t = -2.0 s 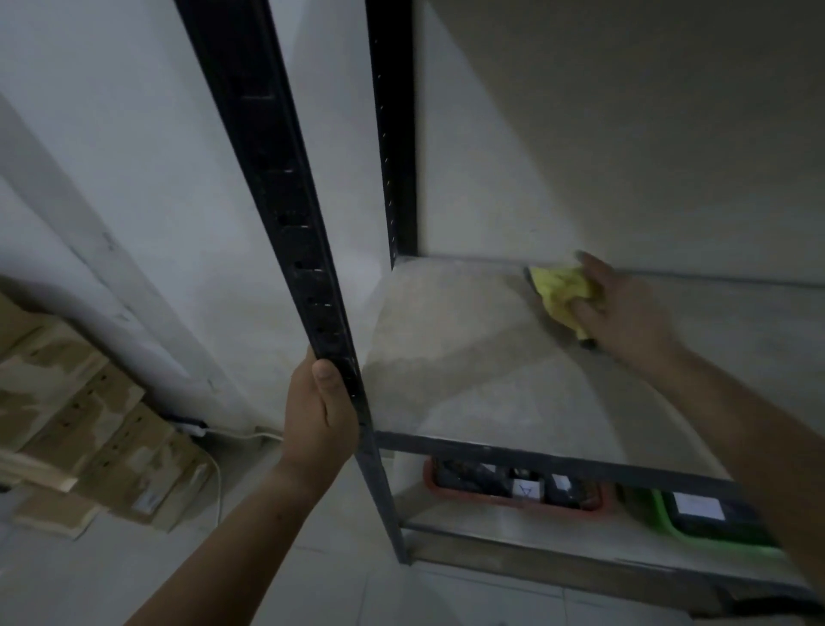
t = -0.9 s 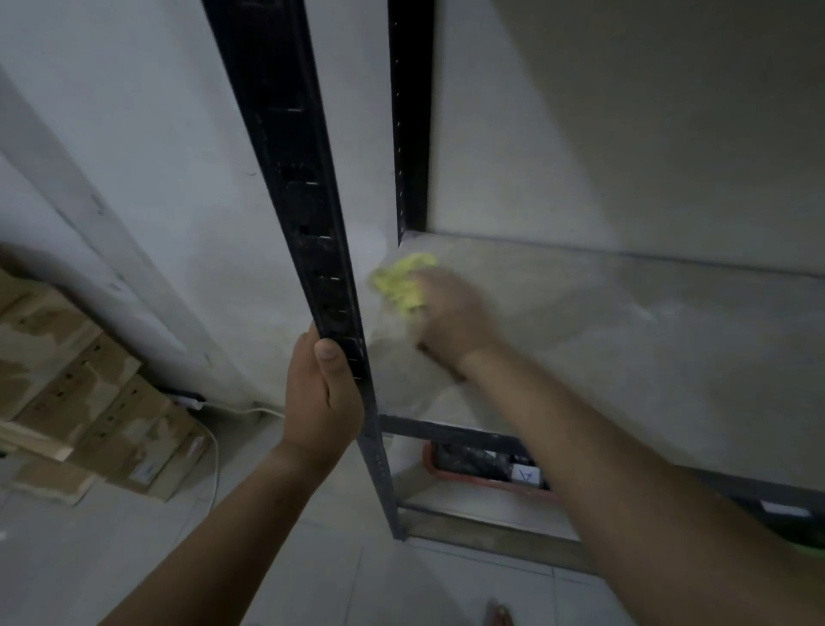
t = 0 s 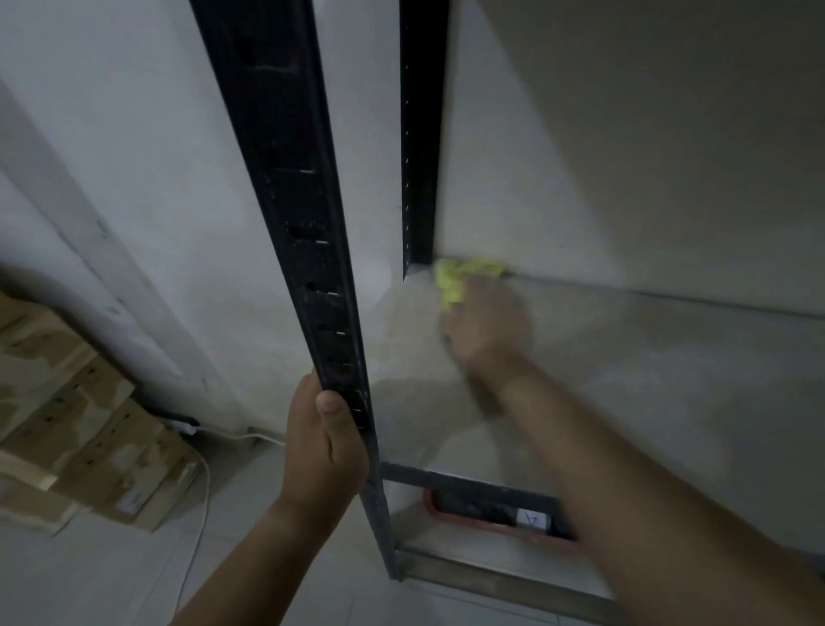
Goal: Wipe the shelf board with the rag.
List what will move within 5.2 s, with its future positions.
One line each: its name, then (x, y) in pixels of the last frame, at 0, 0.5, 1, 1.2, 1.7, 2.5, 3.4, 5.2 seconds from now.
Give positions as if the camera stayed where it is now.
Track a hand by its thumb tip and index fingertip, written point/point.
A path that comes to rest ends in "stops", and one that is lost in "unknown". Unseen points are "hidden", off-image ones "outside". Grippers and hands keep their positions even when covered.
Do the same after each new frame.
yellow rag with dark edging: (458, 279) (524, 281) (403, 291) (493, 292) (464, 431) (675, 300) (697, 268) (712, 337)
right hand: (458, 309)/(461, 289) (551, 275)/(543, 260) (415, 306)/(406, 287) (497, 303)/(493, 283) (483, 456)/(450, 404) (663, 320)/(659, 299) (696, 289)/(690, 268) (717, 354)/(730, 344)

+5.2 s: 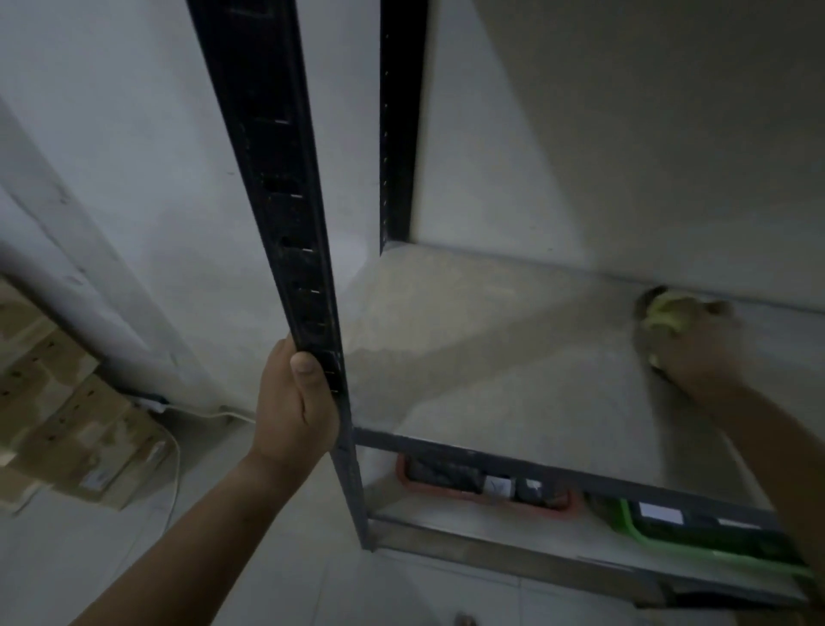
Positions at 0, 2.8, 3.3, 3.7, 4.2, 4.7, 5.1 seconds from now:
yellow rag with dark edging: (665, 315) hidden (419, 328) (515, 267) (386, 282) (393, 268) (392, 444)

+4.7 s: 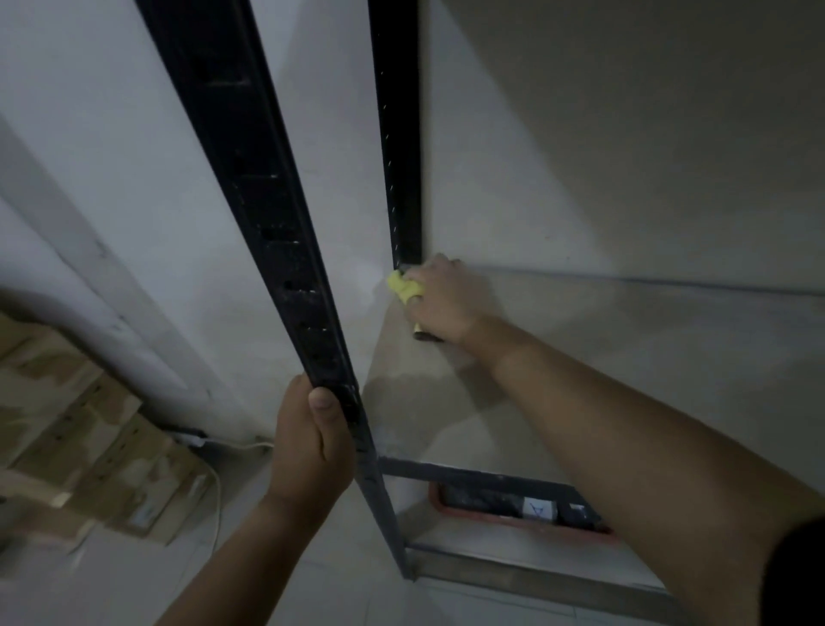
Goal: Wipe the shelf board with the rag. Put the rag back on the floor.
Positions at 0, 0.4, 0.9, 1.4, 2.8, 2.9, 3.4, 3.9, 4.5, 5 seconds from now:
yellow rag with dark edging: (409, 292) (418, 474) (435, 317) (535, 296) (549, 575) (581, 600) outside hidden outside outside
left hand: (323, 372)/(346, 404) (320, 369)/(351, 386) (324, 372)/(352, 391) (325, 371)/(359, 389) (446, 516)/(434, 506) (574, 581)/(548, 547) outside unknown
right hand: (414, 301)/(402, 280) (434, 479)/(390, 462) (441, 333)/(435, 305) (546, 303)/(536, 277) (558, 565)/(540, 507) outside/(602, 562) outside unknown

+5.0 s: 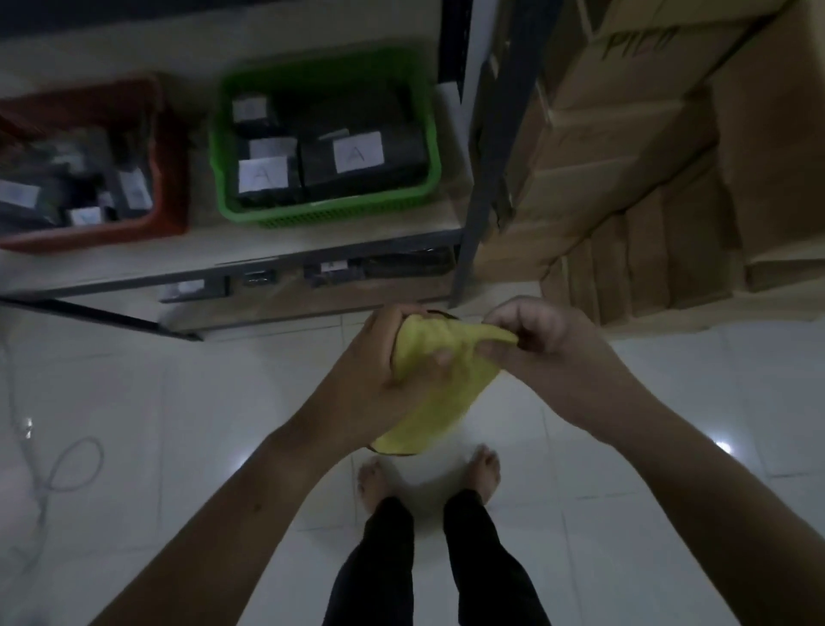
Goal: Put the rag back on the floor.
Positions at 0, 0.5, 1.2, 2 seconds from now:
yellow rag with dark edging: (438, 379) (482, 335) (464, 366) (467, 342)
left hand: (453, 350)/(441, 316) (470, 328)/(474, 324) (449, 361)/(445, 353) (454, 355)/(456, 337)
right hand: (479, 345)/(478, 339) (499, 300)/(496, 299) (476, 363)/(484, 343) (474, 365)/(462, 354)

